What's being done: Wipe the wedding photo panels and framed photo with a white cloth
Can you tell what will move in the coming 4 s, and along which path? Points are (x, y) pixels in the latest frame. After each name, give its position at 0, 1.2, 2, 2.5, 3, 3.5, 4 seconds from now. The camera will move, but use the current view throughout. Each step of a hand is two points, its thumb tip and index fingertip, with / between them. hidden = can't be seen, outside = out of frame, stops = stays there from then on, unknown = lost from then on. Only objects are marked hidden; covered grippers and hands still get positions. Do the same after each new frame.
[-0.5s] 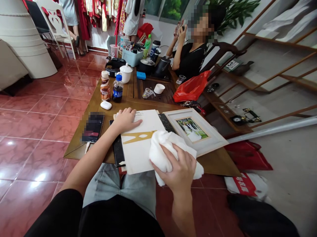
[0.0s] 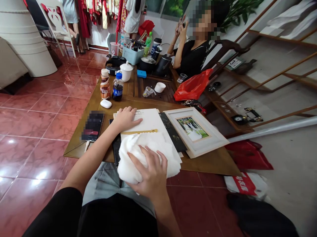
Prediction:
white cloth: (146, 157) (167, 155) (136, 146) (172, 145) (142, 146) (169, 152) (145, 156)
right hand: (125, 174)/(128, 153) (148, 157)/(154, 142) (118, 169)/(115, 146) (153, 141)/(158, 131) (123, 162)/(123, 143) (149, 155)/(152, 142) (123, 176)/(125, 154)

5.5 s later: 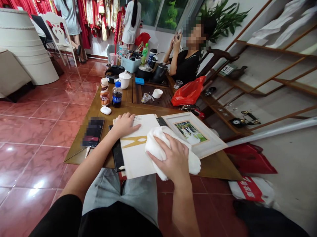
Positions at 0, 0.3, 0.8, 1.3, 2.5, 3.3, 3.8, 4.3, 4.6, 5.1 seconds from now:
white cloth: (170, 152) (150, 149) (162, 146) (157, 144) (151, 123) (169, 158) (145, 161) (173, 157) (160, 160) (159, 159)
left hand: (140, 125)/(135, 117) (136, 124)/(135, 116) (139, 125)/(135, 116) (134, 120)/(135, 116) stops
right hand: (149, 150)/(153, 137) (128, 158)/(129, 141) (143, 148)/(146, 135) (138, 152)/(140, 137) (139, 127)/(141, 115) (155, 166)/(153, 152) (124, 182)/(125, 159) (155, 161)/(159, 146) (140, 168)/(142, 151) (139, 169)/(142, 151)

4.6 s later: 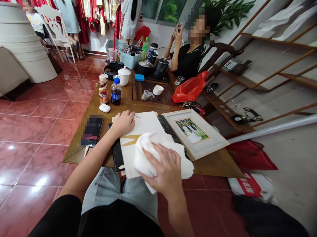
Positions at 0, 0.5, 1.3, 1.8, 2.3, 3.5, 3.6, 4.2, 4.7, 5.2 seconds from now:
white cloth: (160, 159) (159, 158) (145, 160) (174, 156) (147, 159) (150, 149) (159, 146) (154, 141) (165, 134) (152, 129)
right hand: (139, 167)/(142, 150) (139, 168)/(141, 150) (124, 180)/(127, 157) (155, 159)/(160, 145) (126, 175)/(128, 154) (131, 157)/(132, 139) (140, 150)/(143, 135) (137, 151)/(137, 134) (151, 137)/(153, 124) (140, 139)/(137, 124)

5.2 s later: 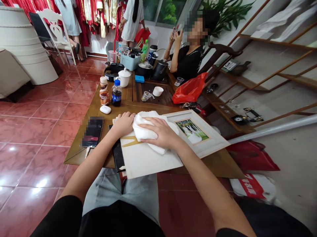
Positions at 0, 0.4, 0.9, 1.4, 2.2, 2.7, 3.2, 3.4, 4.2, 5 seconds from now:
white cloth: (153, 130) (156, 120) (151, 122) (160, 129) (165, 162) (151, 164) (172, 153) (158, 152) (170, 145) (165, 138)
right hand: (141, 140)/(138, 125) (145, 123)/(147, 112) (138, 128)/(138, 116) (152, 131)/(150, 122) (150, 176)/(146, 157) (132, 182)/(131, 158) (152, 152)/(155, 140) (137, 159)/(138, 143) (152, 146)/(154, 134) (149, 140)/(150, 128)

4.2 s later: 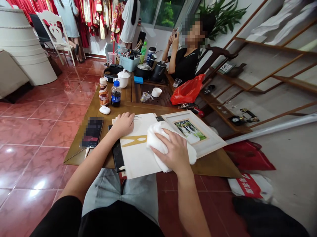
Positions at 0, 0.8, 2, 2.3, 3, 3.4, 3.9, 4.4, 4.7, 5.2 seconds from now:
white cloth: (168, 145) (164, 138) (150, 125) (152, 123) (167, 147) (172, 160) (150, 163) (167, 154) (146, 153) (166, 147)
right hand: (151, 145)/(153, 134) (149, 140)/(150, 128) (137, 130)/(136, 120) (142, 126)/(141, 116) (161, 154)/(157, 141) (156, 170)/(154, 155) (130, 179)/(132, 159) (147, 157)/(148, 144) (127, 169)/(125, 150) (148, 148)/(149, 137)

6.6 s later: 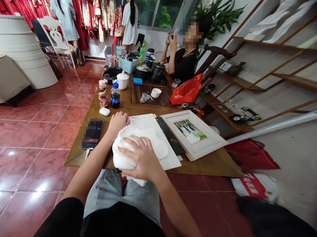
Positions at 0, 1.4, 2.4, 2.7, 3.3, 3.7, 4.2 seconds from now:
white cloth: (138, 151) (159, 133) (146, 125) (154, 123) (168, 150) (161, 162) (155, 162)
right hand: (121, 169)/(119, 149) (145, 136)/(146, 126) (132, 132)/(131, 120) (143, 127)/(143, 117) (160, 155)/(157, 143) (142, 176)/(139, 158) (135, 176)/(136, 157)

